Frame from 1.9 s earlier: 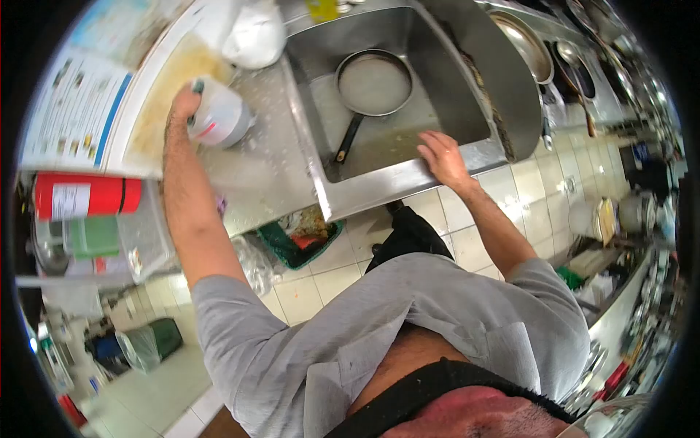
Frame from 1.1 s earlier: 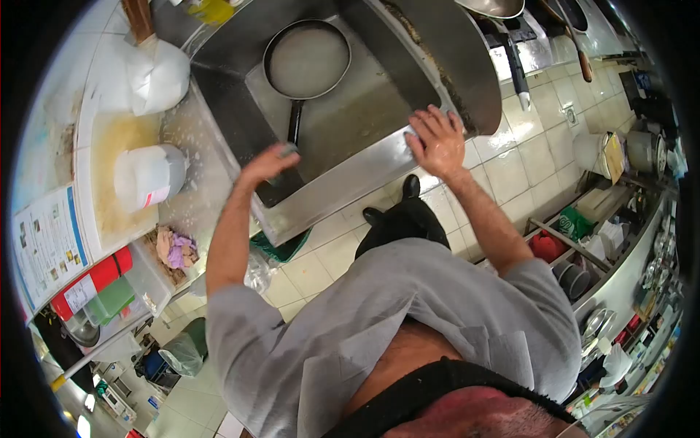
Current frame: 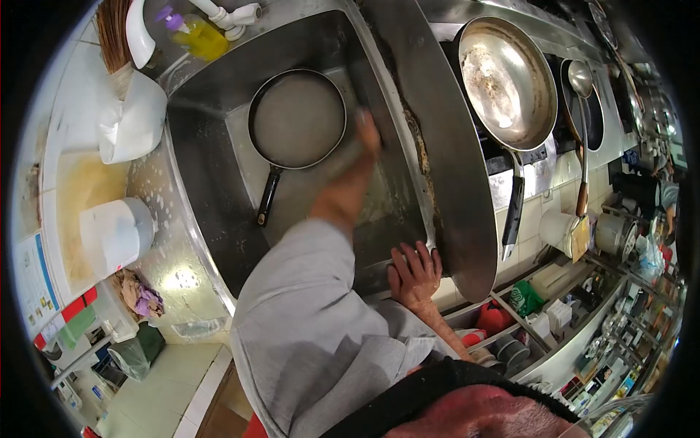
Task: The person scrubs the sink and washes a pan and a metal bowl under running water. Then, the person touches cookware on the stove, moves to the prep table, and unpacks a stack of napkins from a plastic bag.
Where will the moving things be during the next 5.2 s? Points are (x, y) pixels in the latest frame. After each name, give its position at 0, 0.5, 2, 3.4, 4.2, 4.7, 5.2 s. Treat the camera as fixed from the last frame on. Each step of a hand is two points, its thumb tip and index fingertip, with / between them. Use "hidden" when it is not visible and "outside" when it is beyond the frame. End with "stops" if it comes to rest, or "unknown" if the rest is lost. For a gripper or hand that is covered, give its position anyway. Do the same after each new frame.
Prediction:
green scouring sponge: (362, 116) (390, 160) (461, 221) outside outside (121, 285) hidden
left hand: (365, 107)/(364, 105) (386, 124)/(376, 124) (449, 169)/(429, 135) outside (443, 9)/outside (137, 303)/(123, 278) (200, 335)/(196, 327)
right hand: (393, 266)/(397, 249) (393, 265)/(395, 249) (394, 268)/(400, 252) (397, 265)/(400, 249) (395, 273)/(400, 259) (120, 294)/(113, 269) (122, 234)/(119, 226)

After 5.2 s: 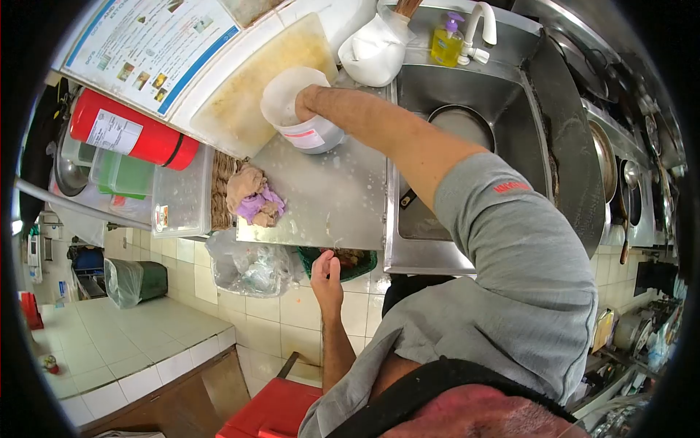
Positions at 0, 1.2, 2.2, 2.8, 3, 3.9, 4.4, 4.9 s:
green scouring sponge: hidden (460, 69) (517, 59) (514, 32) (513, 24) (476, 26) (456, 29) hidden
yellow soap bottle with purple pump: (446, 43) (446, 43) (446, 43) (439, 46) (418, 53) (405, 108) stops
white cut-open plastic jug with stick brush: (373, 51) (383, 74) (365, 77) stops
left hand: (334, 256)/(329, 249) (395, 91)/(381, 82) (449, 82)/(445, 62) (446, 23)/(446, 22) (423, 29)/(424, 27) (403, 79)/(404, 76) (401, 83)/(401, 79) (400, 85)/(398, 82)
right hand: (319, 117)/(309, 112) (469, 80)/(463, 66) (515, 69)/(518, 57) (488, 14)/(487, 5) (511, 33)/(504, 24) (442, 17)/(442, 5) (440, 30)/(458, 24) (453, 8)/(460, 33)

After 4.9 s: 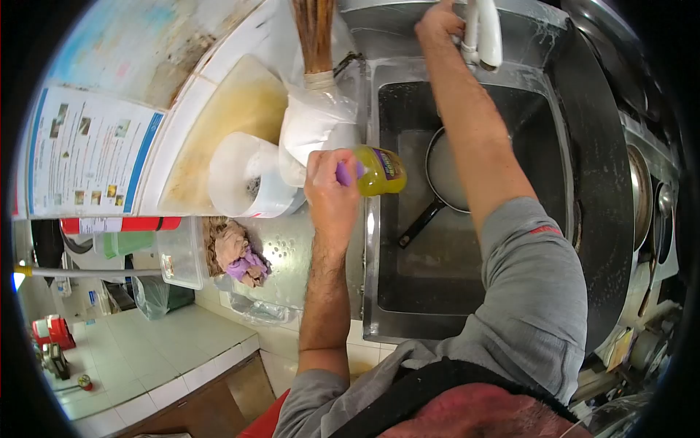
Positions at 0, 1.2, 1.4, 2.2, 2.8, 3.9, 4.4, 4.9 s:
green scouring sponge: hidden (416, 62) (402, 64) outside (486, 38) hidden (491, 77) (430, 33)
yellow soap bottle with purple pump: (375, 172) (397, 200) (401, 126) (379, 53) stops
left hand: (352, 156)/(349, 153) (392, 174)/(397, 166) (390, 99)/(393, 91) (434, 108)/(424, 75) (391, 207)/(377, 181) (388, 198)/(375, 176) stops
right hand: outside/(459, 30) (413, 68)/(413, 62) (404, 69)/(399, 60) (481, 7)/outside (499, 48)/(486, 38) (557, 44)/(557, 37) (476, 87)/(477, 73) (426, 28)/(440, 35)

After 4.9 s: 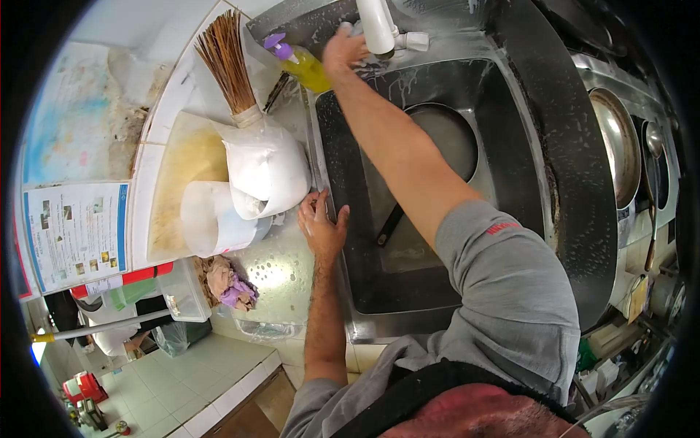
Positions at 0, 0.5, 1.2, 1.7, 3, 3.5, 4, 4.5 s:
green scouring sponge: (349, 31) (372, 30) (351, 61) (410, 21) (423, 19) (440, 26) (446, 15) (472, 22)
right hand: (342, 28)/(361, 29) (359, 22)/(360, 24) (342, 56)/(349, 43) (419, 29)/(416, 19) (430, 38)/(422, 27) (437, 40)/(427, 32) (446, 29)/(443, 12) (467, 22)/(475, 12)

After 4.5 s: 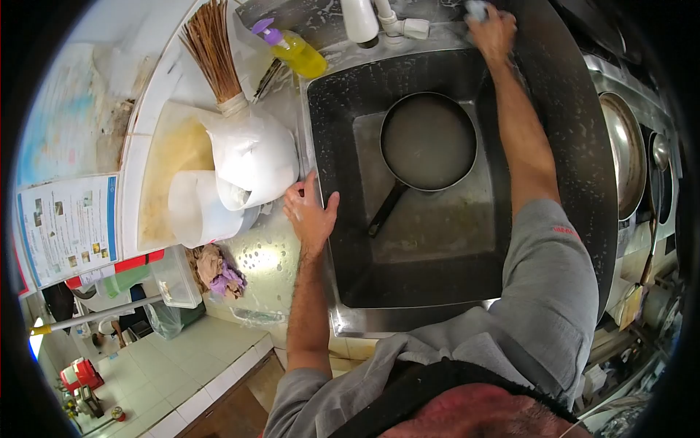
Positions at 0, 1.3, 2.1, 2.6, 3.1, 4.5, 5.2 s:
green scouring sponge: (477, 11) (426, 99) (464, 58) (341, 103) (360, 105) (468, 199) (490, 125)
right hand: (472, 11)/(482, 2) (434, 88)/(426, 90) (445, 44)/(461, 53) (364, 81)/(349, 81) (354, 108)/(362, 99) (459, 201)/(466, 196) (482, 139)/(477, 128)

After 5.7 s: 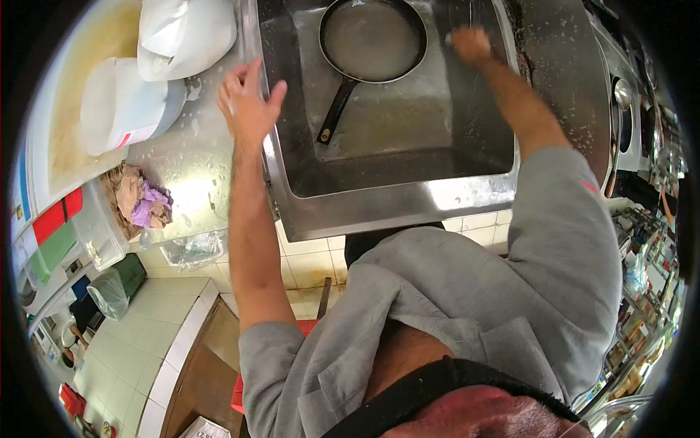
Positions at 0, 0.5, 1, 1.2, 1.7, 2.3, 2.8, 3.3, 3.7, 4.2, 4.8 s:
green scouring sponge: (452, 38) (379, 104) outside (287, 77) (267, 110) (279, 152) (291, 190) (296, 31) (91, 80) hidden hidden
beige and purple cloth bundle: (142, 200) (142, 200) (142, 200) (142, 200) (142, 200) (130, 187) (209, 136) (214, 106) stops
left hand: (280, 82)/(259, 58) (293, 167)/(266, 142) (283, 163)/(256, 148) (282, 164)/(256, 149) (270, 173)/(239, 163) (143, 184)/(118, 191) (232, 155)/(202, 141) (250, 131)/(206, 114) (273, 159)/(233, 143) (273, 145)/(235, 131) (274, 146)/(238, 132)
right hand: (461, 45)/(460, 39) (382, 106)/(381, 98) outside/(273, 12) (277, 61)/(275, 69) (263, 125)/(252, 102) (185, 196)/(169, 189) (311, 213)/(288, 207) (281, 32)/(287, 5) outside outside outside

